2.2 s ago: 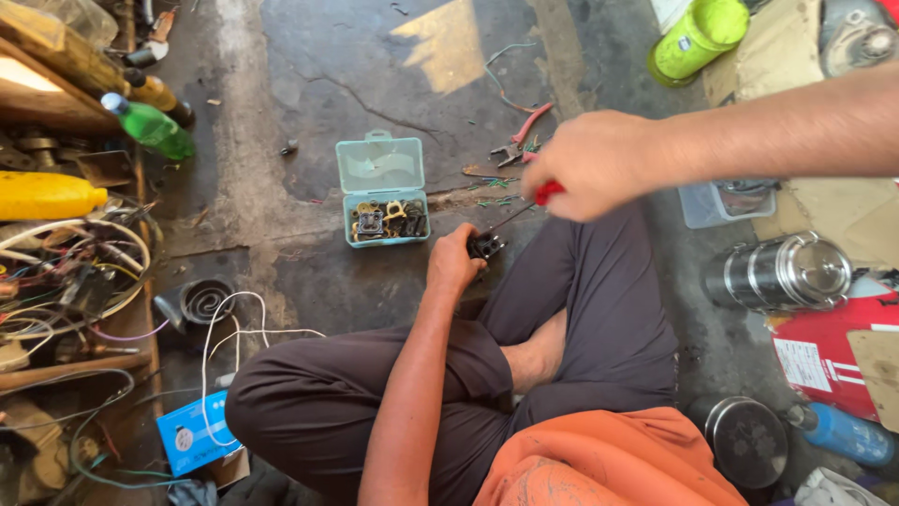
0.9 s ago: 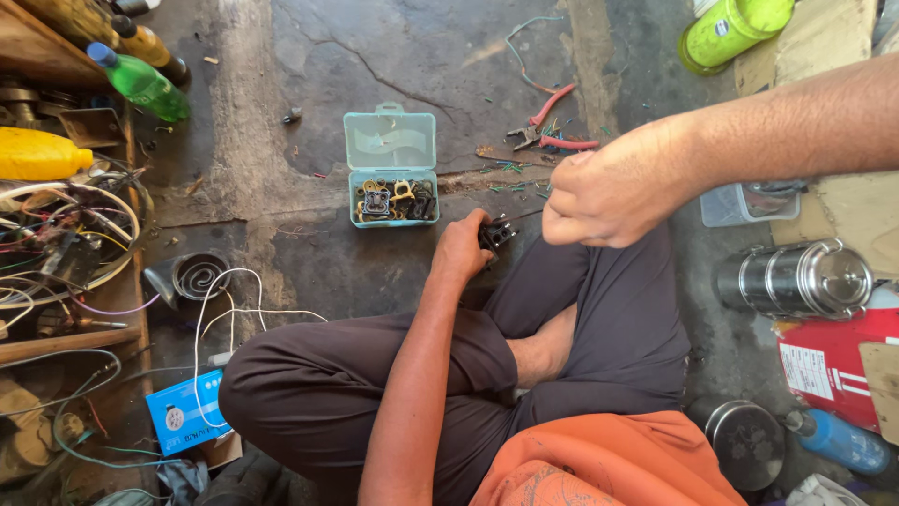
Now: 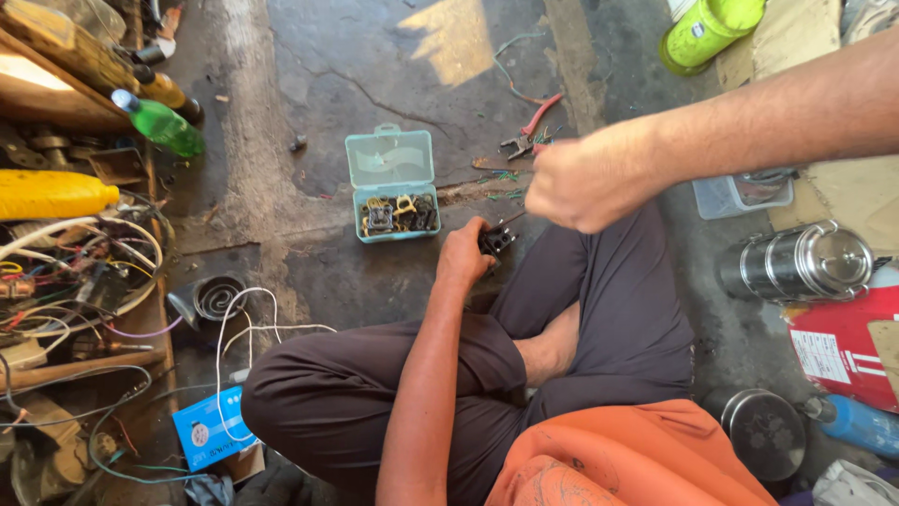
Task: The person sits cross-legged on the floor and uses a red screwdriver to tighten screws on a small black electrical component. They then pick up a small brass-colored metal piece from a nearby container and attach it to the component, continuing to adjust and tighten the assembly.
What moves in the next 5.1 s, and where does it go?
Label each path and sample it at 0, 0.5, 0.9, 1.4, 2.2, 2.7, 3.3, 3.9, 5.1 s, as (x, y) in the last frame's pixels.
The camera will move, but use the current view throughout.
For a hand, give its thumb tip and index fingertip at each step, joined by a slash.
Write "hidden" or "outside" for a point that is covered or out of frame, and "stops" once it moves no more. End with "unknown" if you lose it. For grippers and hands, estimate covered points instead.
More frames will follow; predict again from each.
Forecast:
red-handled screwdriver: (521, 214) (541, 198) (549, 197) (549, 196) (579, 187) (589, 187) (587, 191) (563, 181) (575, 166)
left hand: (493, 260)/(483, 229) (492, 261)/(483, 228) (492, 260)/(482, 229) (493, 256)/(483, 224) (505, 237)/(497, 201) (507, 234)/(507, 212) (508, 236)/(509, 215) (511, 247)/(505, 219) (504, 244)/(496, 215)
right hand: (584, 203)/(567, 190) (571, 199)/(553, 185) (564, 206)/(560, 191) (594, 206)/(569, 199) (608, 193)/(602, 183) (618, 193)/(614, 177) (614, 198)/(609, 183) (611, 172)/(568, 145) (578, 124)/(585, 91)

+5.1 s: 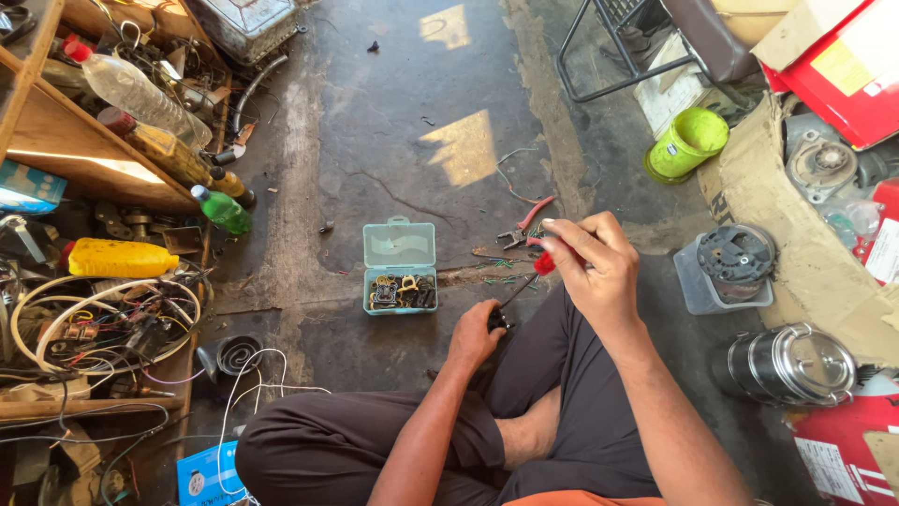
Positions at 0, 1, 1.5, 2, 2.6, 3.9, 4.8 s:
red-handled screwdriver: (541, 270) (527, 275) (533, 271) (535, 270) (536, 268) (529, 290) (549, 286)
left hand: (504, 330)/(497, 302) (505, 330)/(499, 303) (505, 329)/(499, 302) (504, 330)/(500, 299) (505, 329)/(500, 300) (513, 323)/(508, 296) (516, 325)/(515, 299)
right hand: (543, 237)/(546, 213) (532, 252)/(534, 230) (546, 246)/(542, 215) (549, 248)/(539, 219) (552, 253)/(546, 224) (576, 276)/(559, 266) (592, 285)/(566, 275)

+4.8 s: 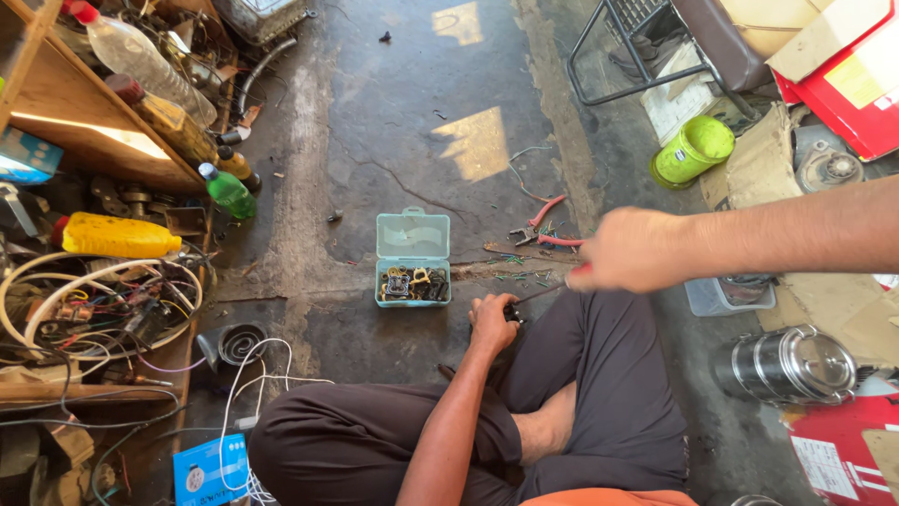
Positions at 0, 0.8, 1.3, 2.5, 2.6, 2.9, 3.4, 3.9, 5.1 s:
red-handled screwdriver: (565, 284) (570, 270) (556, 291) (552, 298) (551, 296) (561, 291) (575, 276) (601, 281) (562, 311)
left hand: (519, 324)/(518, 298) (517, 328)/(512, 302) (519, 329)/(514, 303) (519, 329)/(511, 303) (519, 329)/(512, 303) (519, 329)/(512, 303) (519, 329)/(514, 303) (516, 328)/(530, 308) (519, 332)/(527, 319)
right hand: (608, 284)/(582, 273) (590, 269)/(584, 259) (608, 281)/(598, 272) (603, 295)/(593, 284) (606, 296)/(597, 286) (587, 288)/(579, 284) (598, 279)/(573, 262) (632, 289)/(603, 272) (616, 310)/(595, 299)

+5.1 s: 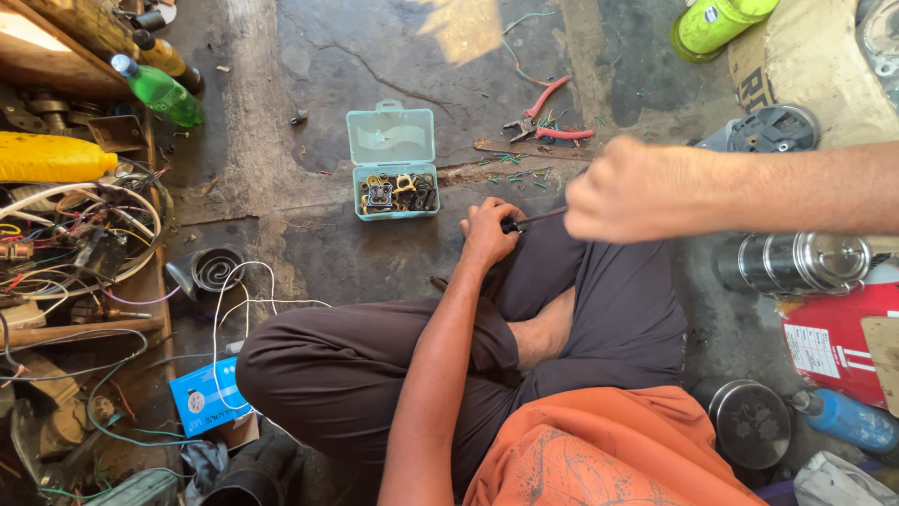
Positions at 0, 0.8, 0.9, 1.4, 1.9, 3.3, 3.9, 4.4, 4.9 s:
red-handled screwdriver: (560, 212) (596, 189) (598, 187) (585, 188) (575, 189) (571, 201) (567, 191) (561, 197) (562, 199)
left hand: (513, 236)/(522, 221) (505, 232)/(511, 219) (503, 234)/(508, 222) (499, 235)/(504, 225) (498, 241)/(505, 210) (507, 232)/(510, 221) stops
right hand: (622, 208)/(599, 197) (624, 170)/(634, 126) (644, 178)/(654, 123) (609, 177)/(623, 138) (596, 183)/(603, 143) (580, 176)/(591, 140) (585, 179)/(593, 138) (571, 198)/(575, 156) (577, 193)/(585, 155)

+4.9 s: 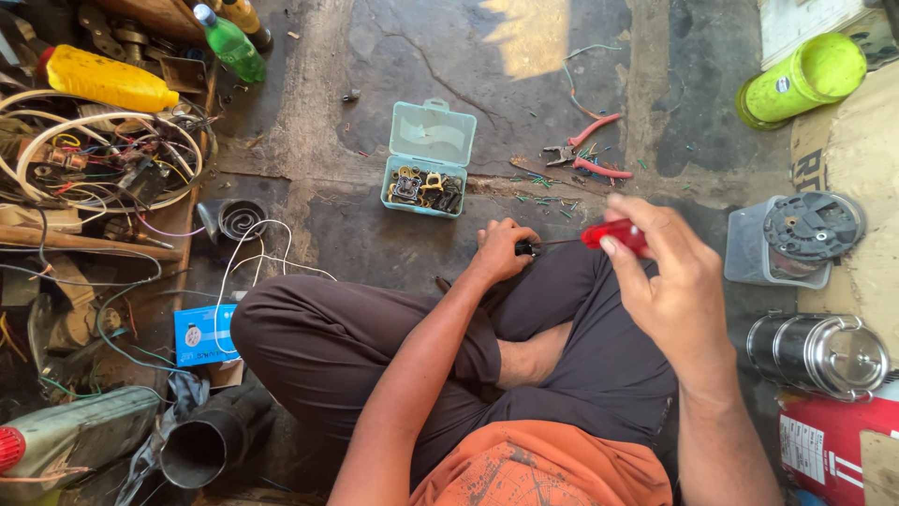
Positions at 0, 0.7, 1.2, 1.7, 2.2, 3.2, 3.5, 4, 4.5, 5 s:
red-handled screwdriver: (586, 238) (603, 245) (624, 231) (626, 229) (632, 225) (621, 243) (631, 232) (621, 234) (631, 238) (644, 258)
small black electrical component: (525, 247) (536, 246) (545, 246) stops
left hand: (528, 262)/(536, 243) (537, 258)/(545, 242) (542, 258)/(552, 243) (545, 258)/(553, 243) (543, 257)/(553, 242) (546, 255)/(554, 241) (544, 251)/(555, 241) (545, 259)/(551, 244) (545, 255)/(551, 241) (553, 253)/(552, 242)
right hand: (602, 235)/(619, 200) (670, 253)/(634, 236) (690, 243)/(644, 221) (659, 247)/(629, 217) (650, 243)/(637, 215) (687, 255)/(632, 242) (656, 244)/(638, 218) (671, 247)/(642, 231) (661, 257)/(631, 233) (686, 289)/(648, 265)

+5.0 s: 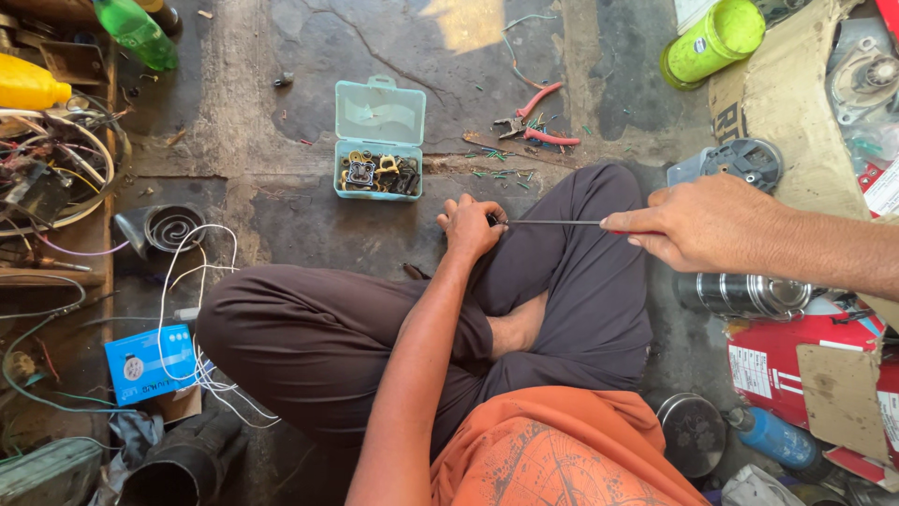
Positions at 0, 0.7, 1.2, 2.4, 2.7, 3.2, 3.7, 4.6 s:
red-handled screwdriver: (597, 222) (604, 218) (582, 212) (587, 208) (584, 209) (579, 208) (592, 206) (571, 222)
right hand: (638, 246)/(601, 228) (662, 239)/(604, 224) (635, 228)/(591, 218) (637, 227)/(595, 211) (632, 222)/(590, 210) (631, 219)/(585, 214) (612, 210)/(601, 198) (625, 240)/(594, 228)

